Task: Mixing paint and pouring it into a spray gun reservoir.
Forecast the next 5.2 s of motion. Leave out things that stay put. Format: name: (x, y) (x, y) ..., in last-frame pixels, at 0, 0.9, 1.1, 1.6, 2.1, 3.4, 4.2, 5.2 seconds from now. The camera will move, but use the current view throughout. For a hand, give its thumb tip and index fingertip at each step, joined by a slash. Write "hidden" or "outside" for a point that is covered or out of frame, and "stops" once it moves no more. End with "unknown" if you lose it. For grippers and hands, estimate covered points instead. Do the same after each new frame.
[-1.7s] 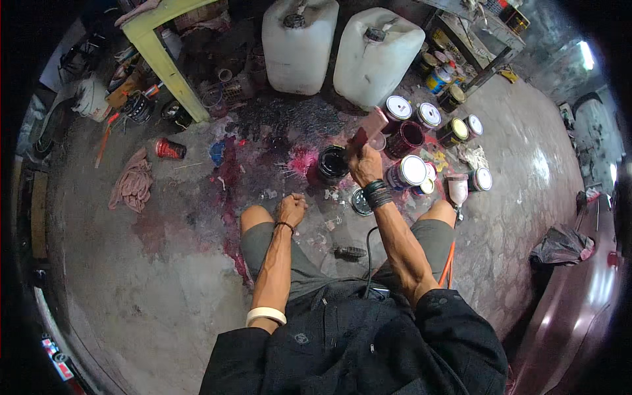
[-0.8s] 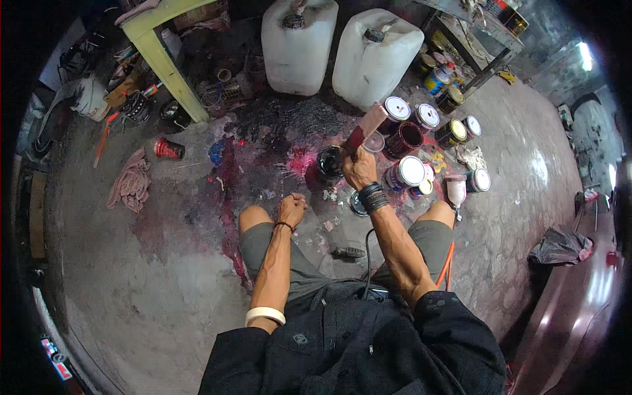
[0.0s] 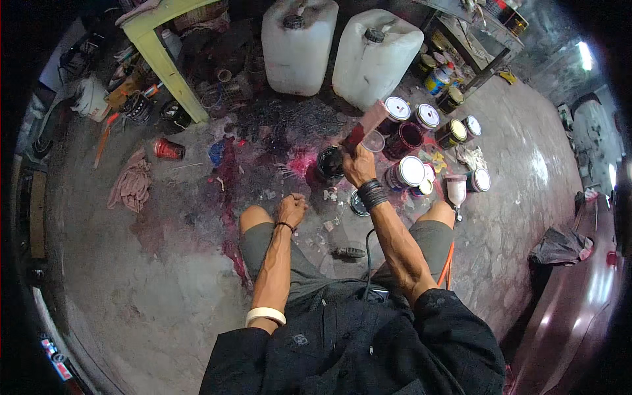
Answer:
paint-stained flat stirring stick: (357, 136) (362, 141) (357, 136) (371, 138) (416, 155) (419, 166) (415, 172) (356, 139)
right hand: (346, 150)/(347, 143) (348, 146)/(349, 144) (347, 150)/(350, 148) (352, 149)/(355, 150) (407, 149)/(406, 145) (425, 164)/(424, 161) (410, 166)/(407, 163) (352, 156)/(352, 150)

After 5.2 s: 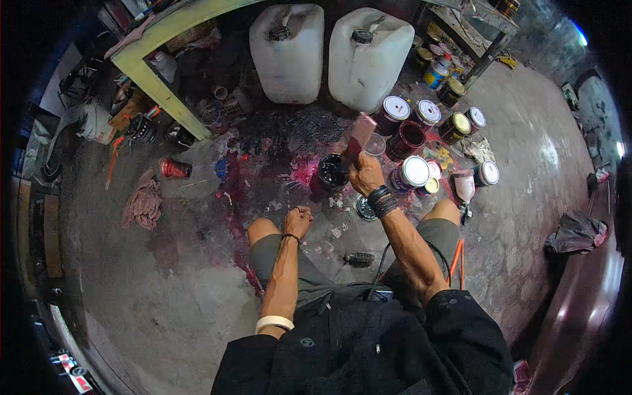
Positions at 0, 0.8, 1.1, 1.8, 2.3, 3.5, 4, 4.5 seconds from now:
paint-stained flat stirring stick: (354, 145) (412, 159) (430, 144) (423, 144) (368, 145) (359, 141) stops
right hand: (352, 163)/(352, 156) (427, 158)/(425, 153) (453, 147)/(446, 141) (440, 141)/(434, 135) (357, 156)/(356, 149) (350, 157)/(349, 152) stops

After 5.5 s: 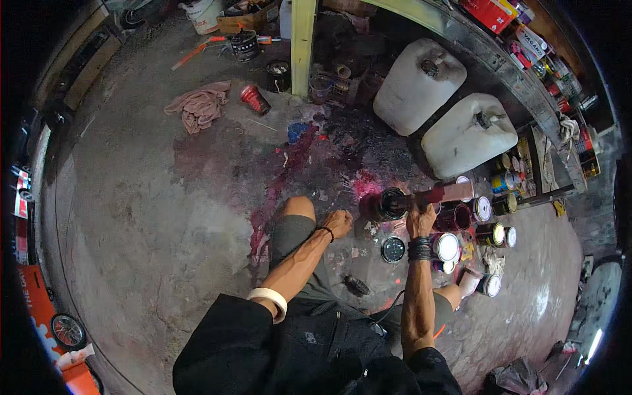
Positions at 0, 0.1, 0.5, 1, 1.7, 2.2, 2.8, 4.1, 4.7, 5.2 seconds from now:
paint-stained flat stirring stick: (430, 197) (428, 199) (429, 199) (426, 198) (460, 231) (487, 238) (466, 238) (457, 192) (448, 189) (453, 189)
left hand: (348, 219)/(348, 219) (348, 219)/(348, 218) (347, 219)/(347, 218) (346, 219)/(347, 219) (346, 219)/(346, 219) (345, 220)/(345, 220) (344, 220)/(344, 220) (332, 219)/(332, 218) stops
right hand: (414, 200)/(415, 196) (415, 199)/(416, 195) (418, 198)/(418, 198) (416, 201)/(418, 199) (466, 230)/(465, 225) (498, 242)/(497, 234) (475, 240)/(473, 235) (464, 197)/(463, 196) (459, 193)/(462, 198) (471, 200)/(468, 203)

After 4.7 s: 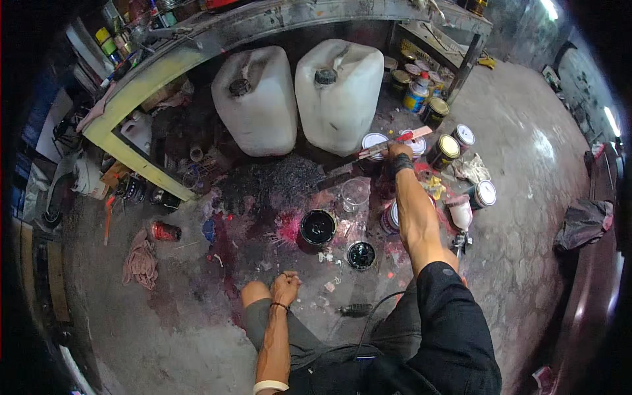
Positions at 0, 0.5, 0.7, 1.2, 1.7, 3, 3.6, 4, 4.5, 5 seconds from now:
spray gun with plastic cup and orange hose: (461, 219) (461, 219) (460, 220) (458, 220) (482, 225) (331, 284) (332, 294) (326, 297) (316, 298) (314, 282)
round pinkish spray cup lid: (457, 200) (457, 200) (457, 200) (457, 200) (491, 204) (314, 275) (307, 300) (342, 236) hidden hidden
left hand: (294, 278)/(294, 276) (296, 276)/(296, 275) (297, 275)/(298, 274) (292, 280)/(292, 278) (294, 280)/(294, 278) (344, 296)/(318, 271) (350, 296)/(322, 262) (341, 312)/(308, 277) (334, 309)/(306, 280) (332, 296)/(297, 274)
right hand: (383, 147)/(390, 148) (396, 146)/(396, 149) (443, 179)/(440, 179) (444, 254)/(464, 252) (462, 256)/(471, 251) (356, 300)/(339, 280) (334, 307)/(300, 271) (353, 271)/(332, 212) (327, 286)/(330, 259) (349, 306)/(329, 284)

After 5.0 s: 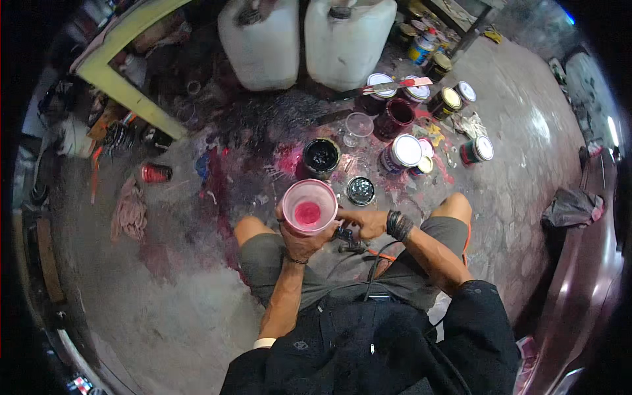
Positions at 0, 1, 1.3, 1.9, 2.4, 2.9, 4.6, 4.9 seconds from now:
spray gun with plastic cup and orange hose: (316, 213) (366, 163) (368, 157) (448, 117) (437, 114) (432, 111) (316, 215) (317, 214)
left hand: (336, 227)/(301, 200) (381, 190)/(362, 142) (385, 192)/(371, 152) (340, 231)/(326, 207) (337, 226)/(322, 204) (336, 224)/(321, 202) (340, 224)/(310, 197) (338, 226)/(305, 199)
right hand: (350, 241)/(329, 217) (363, 208)/(362, 180) (378, 191)/(377, 166) (466, 149)/(464, 127) (464, 128)/(458, 111) (457, 141)/(455, 117) (314, 178)/(342, 141) (312, 174)/(335, 142)

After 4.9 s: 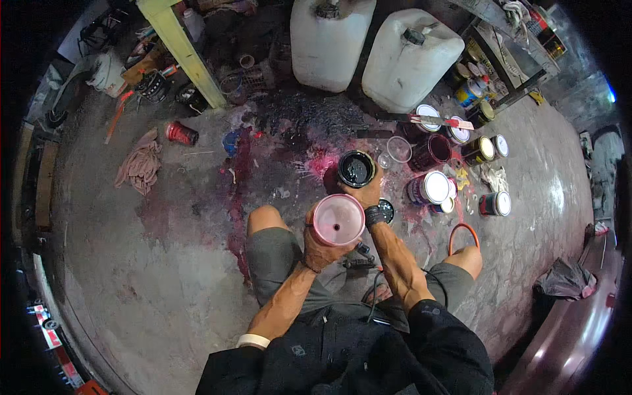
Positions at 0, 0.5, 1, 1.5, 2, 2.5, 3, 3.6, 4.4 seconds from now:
open can of black paint: (357, 170) (373, 163) (443, 174) (447, 189) (439, 189) (438, 191) (437, 192) (424, 180) (362, 159)
spray gun with plastic cup and orange hose: (340, 224) (345, 219) (370, 201) (380, 206) (379, 205) (378, 206) (377, 207) (366, 210) (350, 222)
left hand: (357, 242)/(332, 206) (361, 239)/(334, 201) (382, 221)/(358, 176) (391, 225)/(372, 178) (391, 222)/(369, 177) (390, 224)/(367, 177) (389, 226)/(366, 178) (377, 228)/(354, 183) (366, 238)/(339, 198)
right hand: (341, 183)/(371, 159) (358, 181)/(392, 153) (416, 192)/(451, 138) (426, 203)/(455, 149) (425, 204)/(447, 151) unknown

